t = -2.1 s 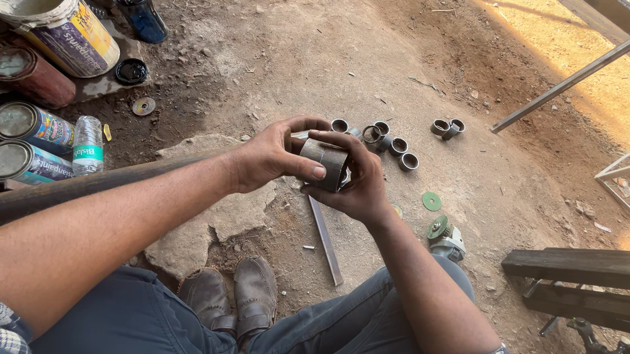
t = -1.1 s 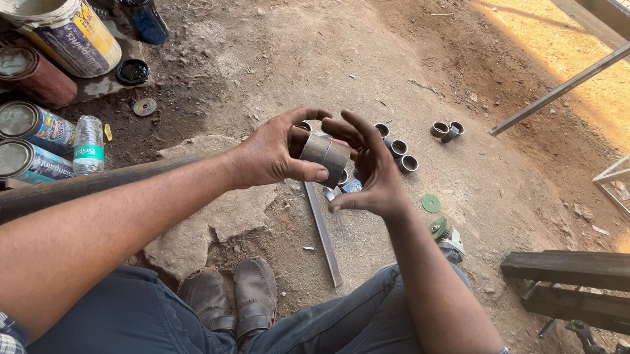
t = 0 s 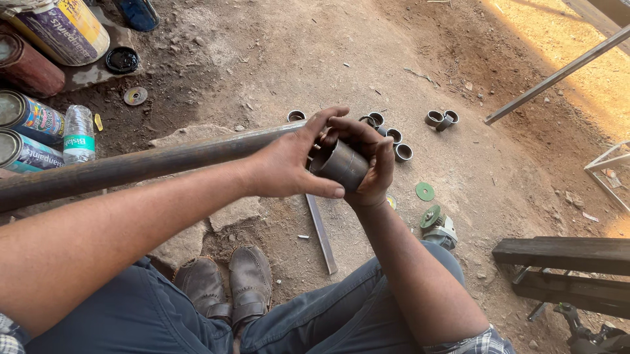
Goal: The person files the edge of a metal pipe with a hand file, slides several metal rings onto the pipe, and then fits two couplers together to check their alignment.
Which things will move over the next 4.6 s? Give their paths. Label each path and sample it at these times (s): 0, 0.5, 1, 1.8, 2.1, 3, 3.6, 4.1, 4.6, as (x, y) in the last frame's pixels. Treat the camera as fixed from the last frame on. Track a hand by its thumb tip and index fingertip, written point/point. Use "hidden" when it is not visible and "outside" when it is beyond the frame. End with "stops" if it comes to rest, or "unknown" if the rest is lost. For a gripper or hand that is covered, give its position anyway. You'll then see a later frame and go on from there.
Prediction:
dark steel pipe ring: (332, 161) (336, 164) (326, 169) (330, 157) (330, 158) (330, 159) (328, 159) (329, 155) (305, 121)
dark steel pipe ring: (350, 171) (354, 172) (346, 175) (351, 166) (353, 167) (351, 168) (350, 168) (351, 164) (329, 129)
left hand: (340, 193)/(344, 106) (326, 188)/(327, 112) (319, 197)/(334, 137) (336, 183)/(341, 133) (334, 183)/(341, 133) (334, 182)/(339, 119) (338, 184)/(339, 121) (342, 183)/(345, 118) (326, 143)/(317, 77)
right hand: (396, 140)/(336, 123) (393, 131)/(334, 125) (389, 134)/(351, 92) (401, 116)/(355, 84) (403, 118)/(357, 83) (401, 122)/(356, 86) (398, 125)/(356, 89) (402, 121)/(360, 85) (320, 167)/(357, 87)

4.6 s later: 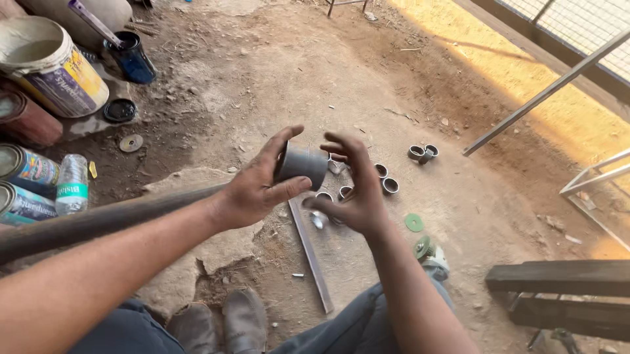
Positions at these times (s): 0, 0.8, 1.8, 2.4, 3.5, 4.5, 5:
dark steel pipe ring: (292, 165) (306, 177) (300, 181) (297, 173) (275, 157) (263, 162) (264, 159)
dark steel pipe ring: (315, 170) (326, 183) (322, 187) (319, 178) (293, 161) (283, 165) (285, 162)
wider silvery metal ring: (319, 219) (319, 219) (319, 219) (319, 219) (319, 219) (321, 219) (300, 164)
left hand: (313, 184)/(301, 125) (309, 195)/(300, 133) (308, 206)/(303, 133) (304, 201)/(296, 128) (285, 177)/(263, 128) (273, 183)/(254, 124) (276, 181)/(257, 127)
right hand: (309, 206)/(337, 133) (301, 202)/(316, 155) (297, 207)/(313, 159) (298, 218)/(323, 139) (316, 198)/(326, 147) (320, 224)/(327, 220) (312, 183)/(323, 157)

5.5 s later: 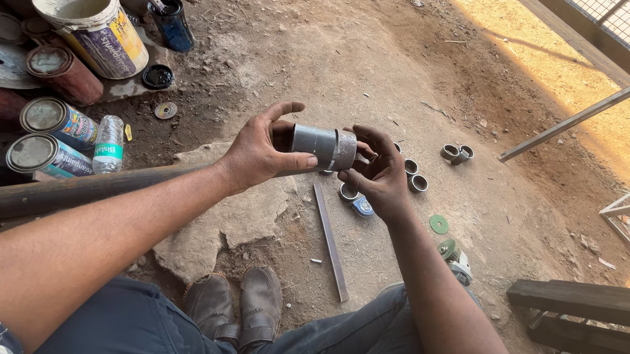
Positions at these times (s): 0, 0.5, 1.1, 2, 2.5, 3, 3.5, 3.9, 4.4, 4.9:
dark steel pipe ring: (304, 142) (305, 143) (310, 148) (310, 151) (312, 156) (316, 158) (316, 155) stops
dark steel pipe ring: (325, 148) (324, 149) hidden hidden hidden hidden (344, 164) (344, 163) (338, 166) (345, 166)
wider silvery metal ring: (345, 150) (342, 153) (336, 156) (333, 158) (336, 161) (342, 163) (335, 161) (334, 159) stops
left hand: (313, 165)/(301, 106) (314, 168)/(304, 108) (319, 176)/(308, 114) (319, 184)/(317, 132) (321, 187)/(319, 140) (325, 192)/(325, 141) (327, 183)/(322, 137) (330, 184)/(332, 133) (325, 182)/(320, 140) (330, 179)/(329, 137)
right hand: (340, 173)/(356, 126) (338, 175)/(352, 130) (330, 181)/(342, 135) (327, 185)/(339, 139) (324, 186)/(341, 141) (325, 188)/(341, 143) (327, 194)/(345, 138) (327, 186)/(341, 141) stops

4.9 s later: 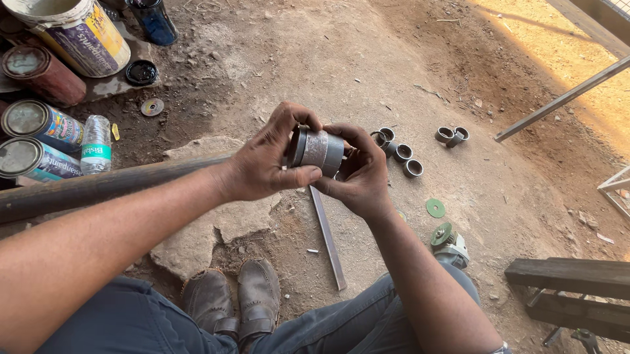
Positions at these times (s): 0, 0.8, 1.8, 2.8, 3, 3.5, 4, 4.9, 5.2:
dark steel pipe ring: (298, 147) (295, 140) (295, 138) (297, 150) (297, 152) (311, 151) (316, 146) (310, 143) (311, 141)
dark steel pipe ring: (334, 156) (325, 145) (330, 146) (327, 157) (328, 157) (336, 156) (342, 149) (334, 148) (336, 147)
left hand: (320, 171)/(316, 127) (314, 165)/(313, 117) (319, 172)/(318, 112) (295, 182)/(318, 107) (299, 179)/(322, 115) (310, 179)/(333, 118) (317, 177)/(313, 120) (310, 163)/(310, 123) (311, 161)/(307, 123)
right hand: (312, 179)/(328, 129) (324, 170)/(330, 122) (323, 172)/(330, 122) (310, 184)/(321, 131) (308, 180)/(317, 136) (318, 167)/(319, 135) (323, 160)/(323, 134) (340, 150)/(328, 119) (349, 144)/(330, 121)

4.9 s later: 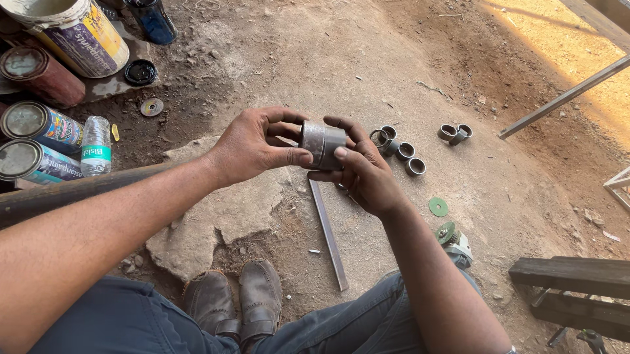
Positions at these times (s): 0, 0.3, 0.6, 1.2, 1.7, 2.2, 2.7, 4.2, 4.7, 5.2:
left hand: (310, 163)/(309, 122) (310, 161)/(307, 122) (310, 160)/(307, 121) (310, 168)/(309, 120) (310, 169)/(310, 120) (309, 173)/(312, 122) (309, 172)/(313, 123) (313, 176)/(314, 134) (312, 179)/(311, 130) (301, 148)/(306, 137)
right hand: (340, 149)/(328, 118) (348, 143)/(329, 120) (346, 144)/(331, 120) (346, 144)/(334, 119) (349, 142)/(332, 120) (354, 138)/(336, 120) (353, 136)/(332, 122) (359, 127)/(327, 148) (356, 131)/(327, 150) (329, 146)/(330, 137)

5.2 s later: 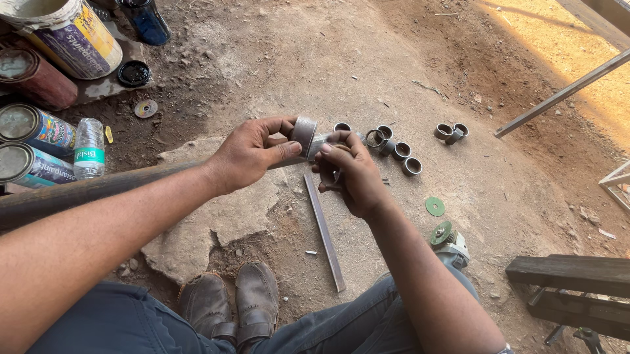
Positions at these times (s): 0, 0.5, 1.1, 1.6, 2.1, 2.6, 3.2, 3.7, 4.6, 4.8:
dark steel pipe ring: (300, 135) (298, 152) (294, 135) (301, 133) (301, 133) (300, 135) (298, 138) (298, 151) (281, 154) (280, 150)
dark steel pipe ring: (330, 157) (324, 163) (338, 137) (365, 127) (345, 155) hidden hidden (334, 162) (335, 174) (326, 162)
wider silvery metal ring: (304, 136) (302, 152) (298, 135) (304, 133) (309, 137) (310, 140) (304, 150) (313, 153) (289, 254) (289, 254)
left hand: (296, 148)/(301, 137) (293, 154)/(296, 153) (290, 131)/(278, 116) (302, 144)/(298, 119) (306, 137)/(293, 117) (302, 143)/(297, 141) (307, 139)/(294, 141) (302, 129)/(289, 128) (293, 175)/(295, 149) (295, 172)/(296, 148)
right hand: (324, 146)/(325, 136) (295, 176)/(307, 138) (348, 134)/(348, 115) (372, 133)/(387, 121) (325, 148)/(325, 141) (317, 150)/(313, 152) (322, 146)/(318, 155) (300, 180)/(312, 128) (330, 162)/(337, 146) (331, 155)/(335, 135)

